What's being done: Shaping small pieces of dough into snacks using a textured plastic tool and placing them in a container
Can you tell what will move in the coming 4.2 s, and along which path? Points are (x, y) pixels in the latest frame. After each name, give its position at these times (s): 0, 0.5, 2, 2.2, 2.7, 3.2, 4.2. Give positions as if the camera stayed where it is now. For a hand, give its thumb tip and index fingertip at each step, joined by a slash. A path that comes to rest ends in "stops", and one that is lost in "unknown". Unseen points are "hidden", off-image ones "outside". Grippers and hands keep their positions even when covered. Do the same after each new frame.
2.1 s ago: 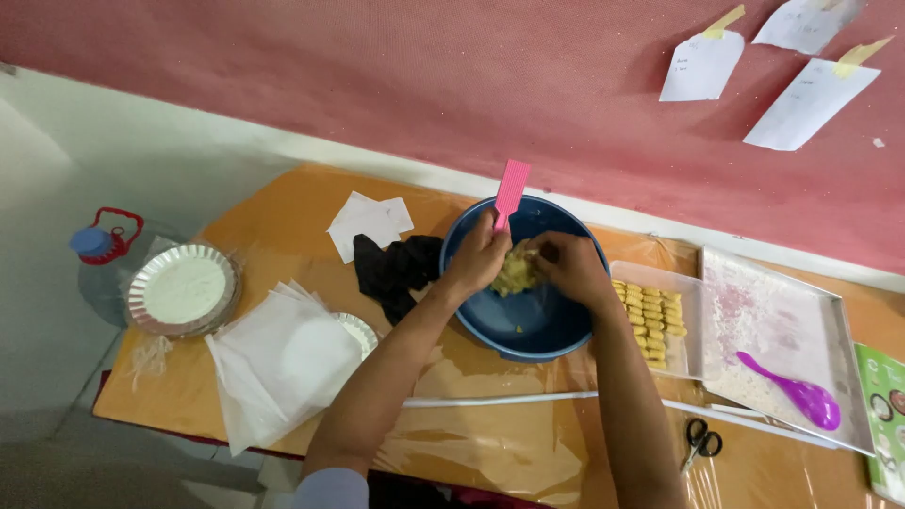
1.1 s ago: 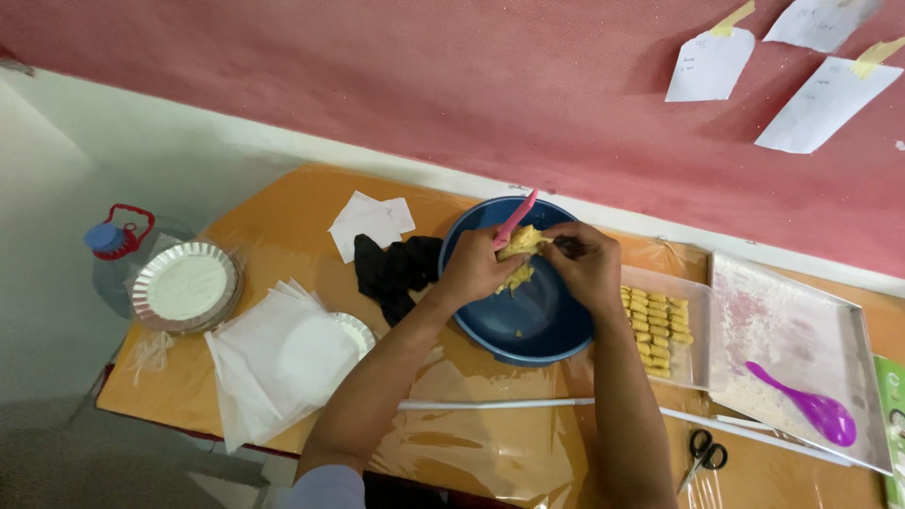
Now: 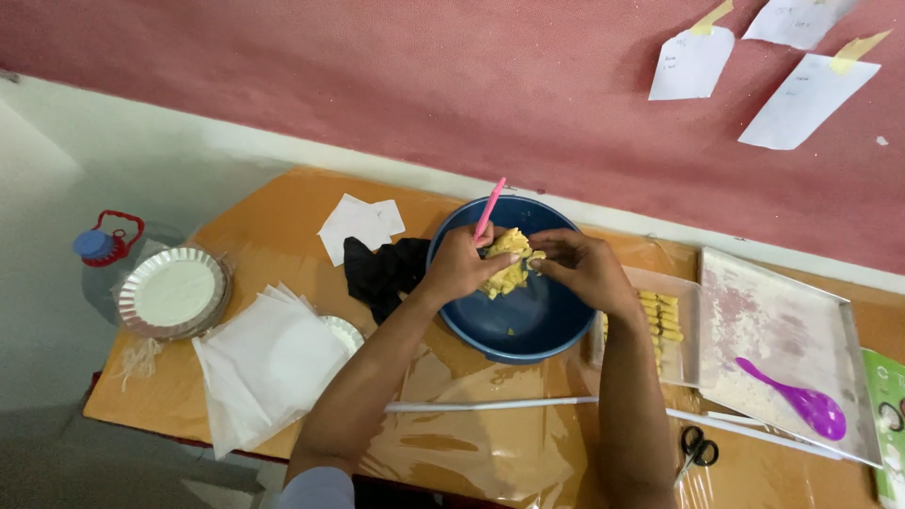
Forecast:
pink ridged plastic paddle: (491, 205) (498, 209) (532, 230) (533, 232) (535, 232) (540, 231) (547, 239)
large lump of yellow dough: (506, 262) (507, 262) (500, 303) stops
small piece of yellow dough: (537, 256) (543, 248) (538, 237) (535, 239) (535, 236) (537, 240) (541, 247)
left hand: (513, 256)/(474, 254) (511, 259)/(478, 257) (522, 260)/(525, 254) (520, 263)/(528, 254) (519, 261)/(532, 247) (526, 264)/(529, 271) (537, 264)/(518, 294)
right hand: (534, 267)/(529, 236) (542, 254)/(547, 240) (542, 243)/(543, 233) (537, 248)/(538, 236) (528, 247)/(533, 241) (546, 239)/(574, 217) (548, 240)/(532, 263)

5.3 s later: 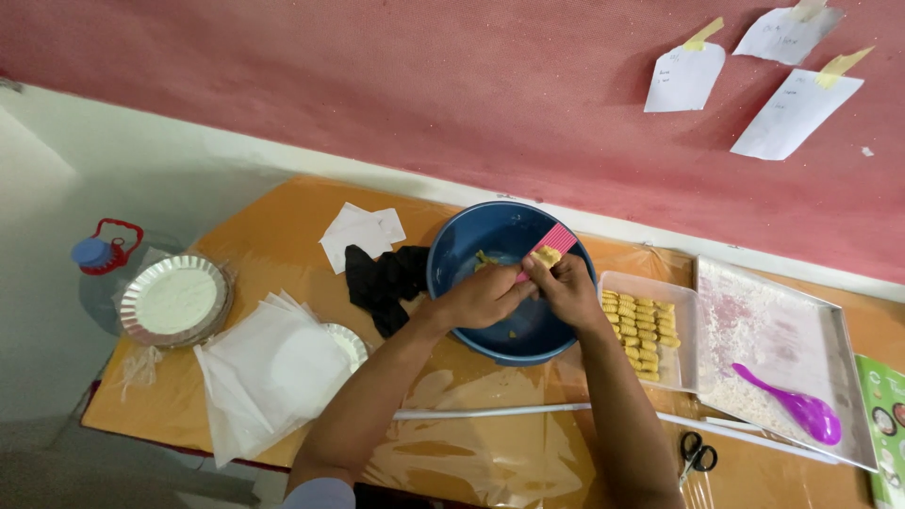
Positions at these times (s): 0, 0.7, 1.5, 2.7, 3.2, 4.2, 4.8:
small piece of yellow dough: (547, 256) (559, 258) (550, 249) (535, 255) stops
left hand: (540, 278)/(522, 300) (542, 280)/(532, 298) (538, 266)/(532, 289) (531, 257)/(525, 282) (538, 269)/(527, 278) (531, 251)/(532, 266) (525, 255)/(524, 261)
right hand: (524, 256)/(526, 284) (534, 254)/(533, 273) (539, 247)/(533, 264) (548, 251)/(532, 269) (546, 250)/(531, 269) (547, 251)/(535, 268) (538, 248)/(529, 272)

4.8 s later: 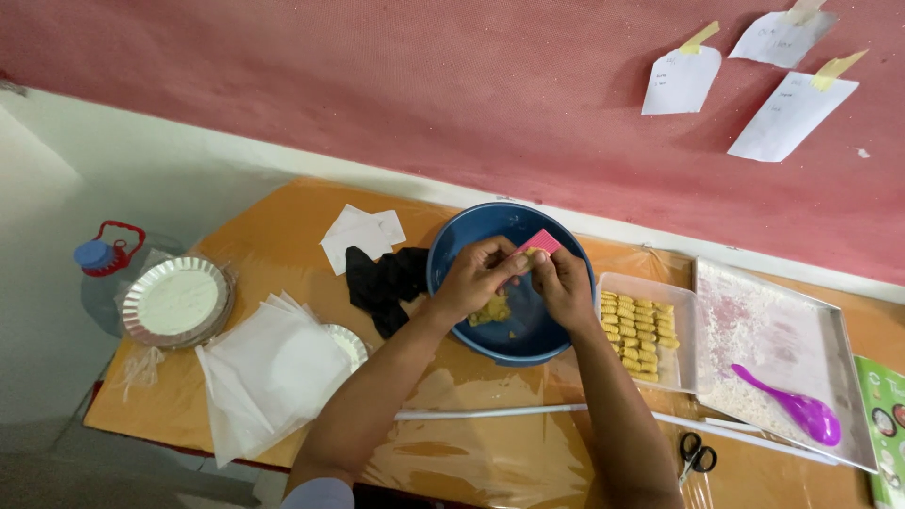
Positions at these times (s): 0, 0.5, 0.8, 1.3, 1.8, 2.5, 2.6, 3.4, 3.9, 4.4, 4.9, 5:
pink ridged plastic paddle: (536, 249) (541, 247) (543, 244) (544, 247) (545, 246) (552, 244) (546, 247) (556, 254) (558, 256) stops
small piece of yellow dough: (533, 254) (534, 255) (536, 253) (538, 254) (540, 253) (545, 250) (539, 255) (560, 257) (564, 259) (560, 260) stops
left hand: (525, 258)/(524, 263) (528, 261)/(529, 252) (527, 260)/(532, 250) (526, 258)/(531, 249) (524, 257)/(531, 249) (531, 258)/(535, 253) (532, 263)/(533, 260) (534, 265)/(538, 262) (537, 272)/(542, 266) (537, 270)/(543, 267) (535, 274)/(541, 272) (539, 277)/(544, 276)
right hand: (538, 251)/(529, 274) (551, 242)/(538, 261) (556, 238)/(543, 259) (557, 242)/(544, 257) (557, 241)/(545, 255) (565, 240)/(551, 254) (559, 242)/(547, 258) (547, 254)/(541, 269) (550, 253)/(548, 271) (553, 262)/(554, 270) (548, 267)/(553, 269) (554, 257)/(557, 269)

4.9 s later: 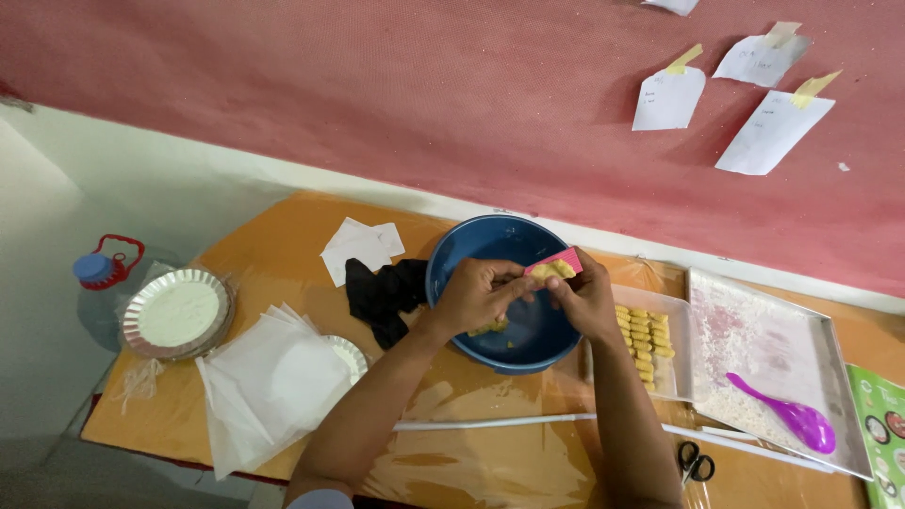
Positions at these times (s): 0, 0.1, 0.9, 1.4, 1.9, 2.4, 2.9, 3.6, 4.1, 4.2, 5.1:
pink ridged plastic paddle: (554, 266) (558, 269) (553, 268) (554, 271) (555, 271) (551, 274) (550, 274) (554, 277) (530, 242) (523, 234) (521, 243)
small piece of yellow dough: (554, 270) (558, 275) (553, 272) (553, 275) (558, 272) (551, 276) (550, 275) (557, 278) (531, 241) (524, 233) (523, 242)
left hand: (532, 282)/(538, 280) (536, 284)/(541, 283) (536, 283)/(537, 276) (536, 285)/(539, 281) (533, 282)/(540, 283) (532, 284)/(534, 280) (531, 282)/(534, 279) (529, 279)/(538, 275) (505, 250)/(519, 254) (503, 247)/(510, 246) (492, 253)/(505, 256)
right hand: (545, 275)/(550, 277) (550, 266)/(553, 278) (560, 259)/(553, 271) (562, 262)/(566, 272) (599, 258)/(565, 277) (567, 256)/(568, 274) (579, 252)/(569, 282) (593, 253)/(576, 278) (565, 247)/(563, 276) (528, 271)/(554, 272) (542, 254)/(536, 271)

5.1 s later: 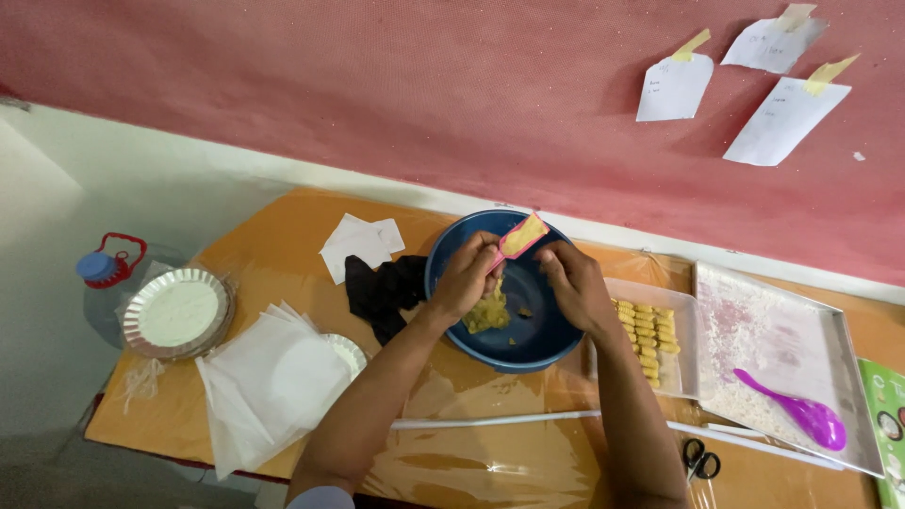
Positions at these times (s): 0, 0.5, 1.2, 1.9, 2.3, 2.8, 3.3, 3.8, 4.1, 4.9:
pink ridged plastic paddle: (522, 238) (549, 253) (555, 255) (565, 262) stops
small piece of yellow dough: (523, 236) (552, 253) (558, 255) (569, 262) (571, 261) (567, 259) (564, 262) stops
left hand: (492, 248)/(505, 251) (515, 264)/(525, 267) (520, 266)/(531, 268) (535, 277)/(538, 272) stops
right hand: (543, 249)/(537, 266) (543, 253)/(543, 283) (540, 260)/(546, 294) (542, 263)/(535, 278) (553, 264)/(540, 276) (553, 261)/(545, 280) (565, 263)/(550, 277) (559, 260)/(553, 273) (560, 260)/(556, 274) (566, 255)/(560, 272)

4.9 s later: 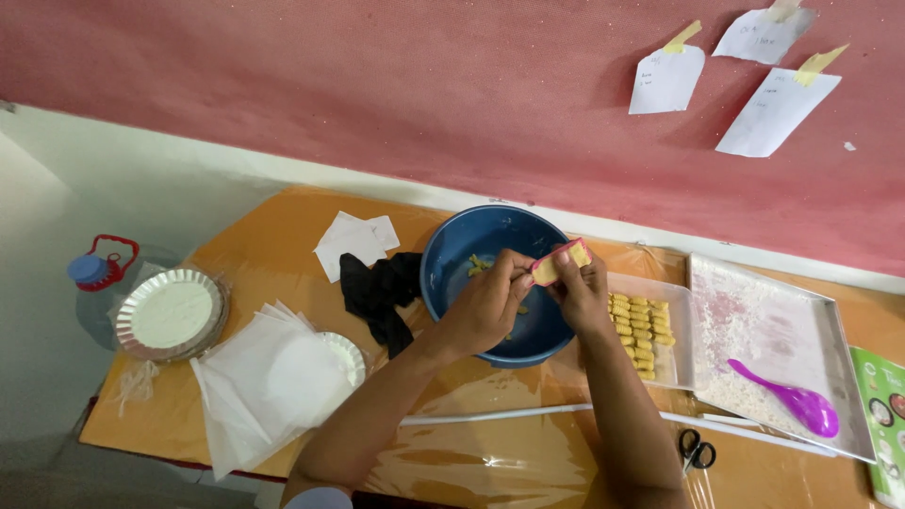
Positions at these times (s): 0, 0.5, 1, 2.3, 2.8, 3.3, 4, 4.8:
pink ridged plastic paddle: (560, 262) (557, 259) (559, 261) (563, 269) (559, 271) (556, 276) (560, 280) (512, 220)
small piece of yellow dough: (560, 263) (558, 259) (559, 262) (563, 270) (559, 272) (558, 278) (562, 282) (513, 218)
left hand: (527, 274)/(533, 269) (523, 272)/(530, 265) (526, 276)/(532, 267) (529, 278)/(533, 273) (529, 280)/(533, 274) (523, 284)/(530, 278) (523, 284)/(534, 279) (485, 236)/(496, 233)
right hand: (561, 251)/(555, 268) (559, 260)/(556, 264) (569, 247)/(560, 267) (599, 249)/(571, 272) (581, 252)/(589, 266) (593, 254)/(578, 266) (603, 252)/(576, 282) (516, 280)/(536, 284)

